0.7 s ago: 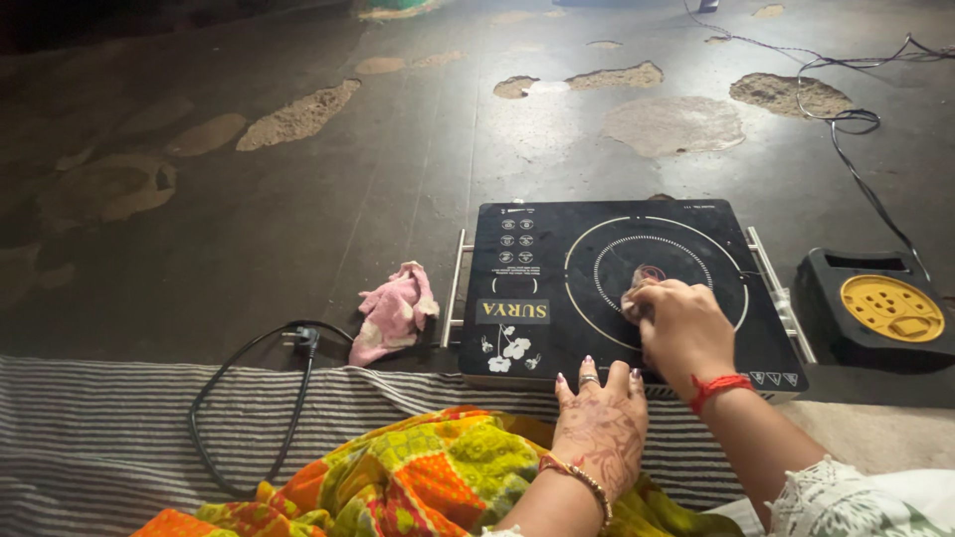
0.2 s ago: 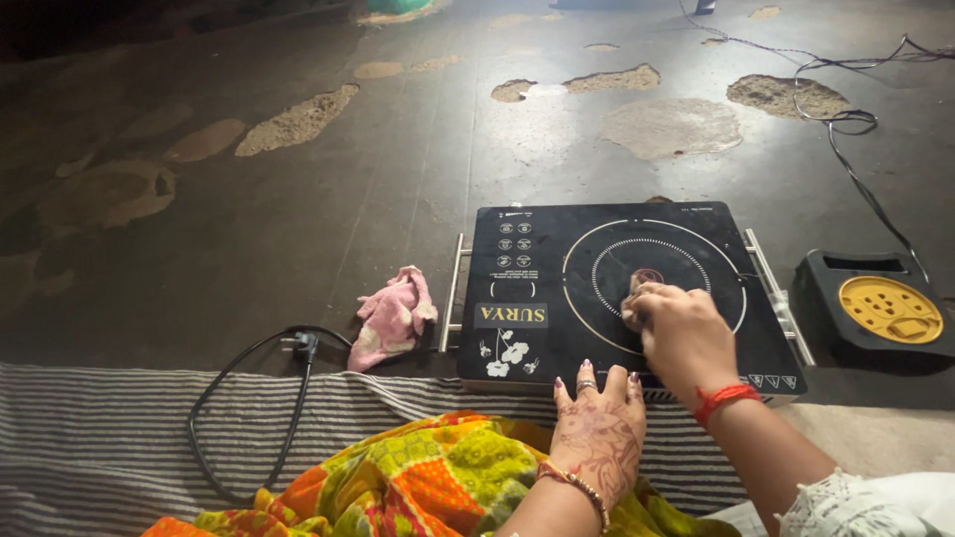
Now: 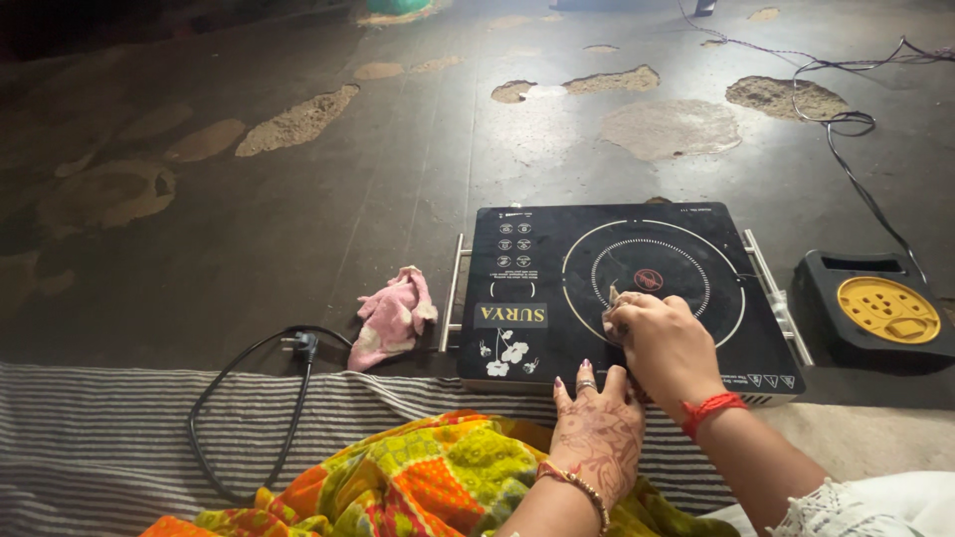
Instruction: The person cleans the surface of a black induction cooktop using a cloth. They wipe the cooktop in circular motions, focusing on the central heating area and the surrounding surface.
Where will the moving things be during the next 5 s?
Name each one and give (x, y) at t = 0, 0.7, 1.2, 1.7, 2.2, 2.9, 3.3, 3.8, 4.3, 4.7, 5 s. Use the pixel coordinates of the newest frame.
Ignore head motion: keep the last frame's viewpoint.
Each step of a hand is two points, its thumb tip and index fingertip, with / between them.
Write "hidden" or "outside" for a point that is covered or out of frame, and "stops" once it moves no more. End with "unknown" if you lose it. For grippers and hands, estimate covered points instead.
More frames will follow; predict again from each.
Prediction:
small grey-brown cloth: (615, 315) (647, 297) (609, 315) (639, 293) (645, 291) (631, 293) (635, 282) (635, 286) (617, 291) (656, 283) (652, 291)
left hand: (622, 441)/(625, 389) (624, 436)/(627, 372) (622, 447)/(632, 389) (627, 440)/(629, 373) (622, 380)/(627, 333) (617, 369)/(613, 325) (617, 357)/(616, 325) (615, 351)/(613, 325) (616, 348)/(613, 317) (612, 360)/(609, 330) (609, 350)/(608, 327)
right hand: (621, 331)/(611, 322) (655, 315)/(646, 300) (620, 332)/(601, 321) (649, 309)/(636, 294) (653, 306)/(643, 291) (639, 321)/(628, 304) (641, 304)/(630, 291) (642, 312)/(628, 297) (619, 320)/(612, 302) (663, 302)/(656, 285) (665, 314)/(648, 297)

